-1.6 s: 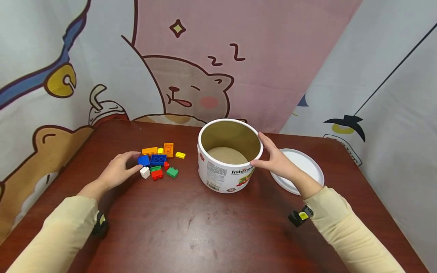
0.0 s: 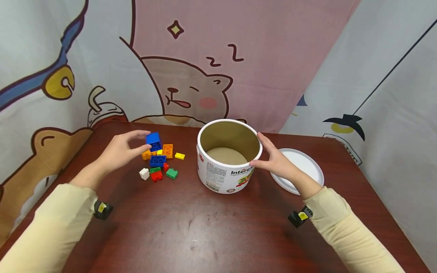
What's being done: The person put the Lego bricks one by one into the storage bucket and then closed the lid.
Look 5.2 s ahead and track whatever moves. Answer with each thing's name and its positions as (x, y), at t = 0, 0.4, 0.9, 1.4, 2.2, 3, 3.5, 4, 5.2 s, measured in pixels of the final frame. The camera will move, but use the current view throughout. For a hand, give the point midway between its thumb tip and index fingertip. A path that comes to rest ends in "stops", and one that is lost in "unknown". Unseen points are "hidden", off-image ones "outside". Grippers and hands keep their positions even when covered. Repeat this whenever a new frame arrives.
blue square brick: (154, 141) (166, 134) (188, 126) (216, 131) hidden hidden hidden hidden hidden
orange rectangular brick: (147, 154) (147, 154) (147, 154) (147, 154) (147, 154) (147, 154) (150, 152) (145, 144) (176, 120)
left hand: (155, 140) (167, 132) (189, 123) (218, 128) (200, 130) (150, 142) (150, 152) (145, 142) (176, 117)

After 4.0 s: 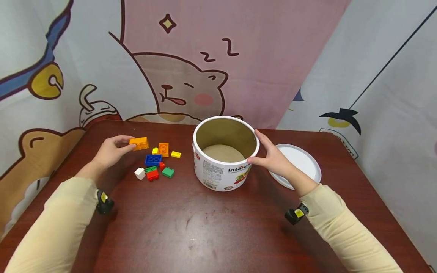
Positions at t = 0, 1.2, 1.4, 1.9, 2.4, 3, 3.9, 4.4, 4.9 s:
orange rectangular brick: (139, 143) (170, 118) (182, 118) (210, 121) (222, 128) (221, 154) stops
left hand: (139, 142) (171, 115) (182, 115) (211, 118) (223, 122) (197, 120) (142, 152) (145, 167) (148, 172)

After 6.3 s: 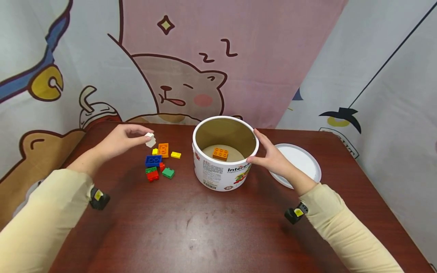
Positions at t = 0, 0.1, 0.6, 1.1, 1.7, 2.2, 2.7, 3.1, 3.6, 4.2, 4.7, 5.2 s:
small white brick: (150, 140) (154, 137) (178, 124) (208, 120) hidden hidden hidden hidden hidden hidden hidden hidden
long blue brick: (154, 161) (154, 161) (154, 161) (154, 161) (154, 161) (154, 161) (154, 161) (154, 161) (154, 161) (149, 158) (146, 146) (152, 137)
left hand: (156, 135) (160, 132) (185, 120) (216, 117) (218, 117) (180, 131) (155, 147) (154, 157) (155, 161) (150, 156) (146, 144) (151, 133)

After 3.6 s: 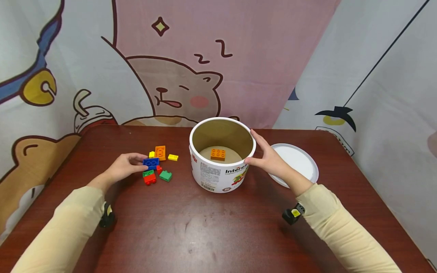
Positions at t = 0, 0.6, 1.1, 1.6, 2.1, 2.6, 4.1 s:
long blue brick: (151, 163) (146, 160) (142, 149) (148, 139) (166, 130) (196, 126) hidden
left hand: (152, 163) (147, 159) (143, 147) (148, 136) (166, 126) (196, 122) (176, 129)

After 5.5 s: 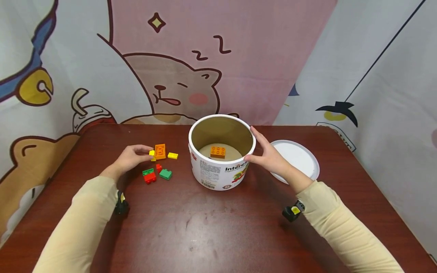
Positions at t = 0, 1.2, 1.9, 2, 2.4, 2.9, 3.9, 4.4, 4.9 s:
small yellow brick: (152, 155) (149, 143) (173, 126) (177, 125) (196, 123) (213, 154) stops
left hand: (157, 153) (154, 140) (179, 123) (183, 121) (202, 120) (213, 123) (162, 145) (165, 150) (161, 146)

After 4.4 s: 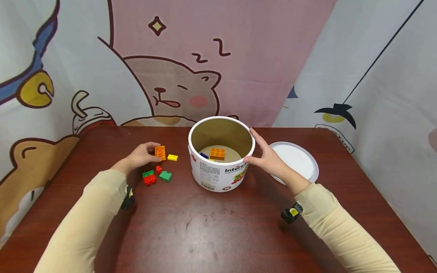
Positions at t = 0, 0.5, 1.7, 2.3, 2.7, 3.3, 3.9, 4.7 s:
orange brick with hollow underside: (160, 152) (156, 148) (166, 127) (189, 123) (206, 126) (219, 136) hidden hidden
left hand: (165, 152) (161, 147) (172, 125) (195, 121) (212, 123) (225, 134) (189, 126) (176, 156)

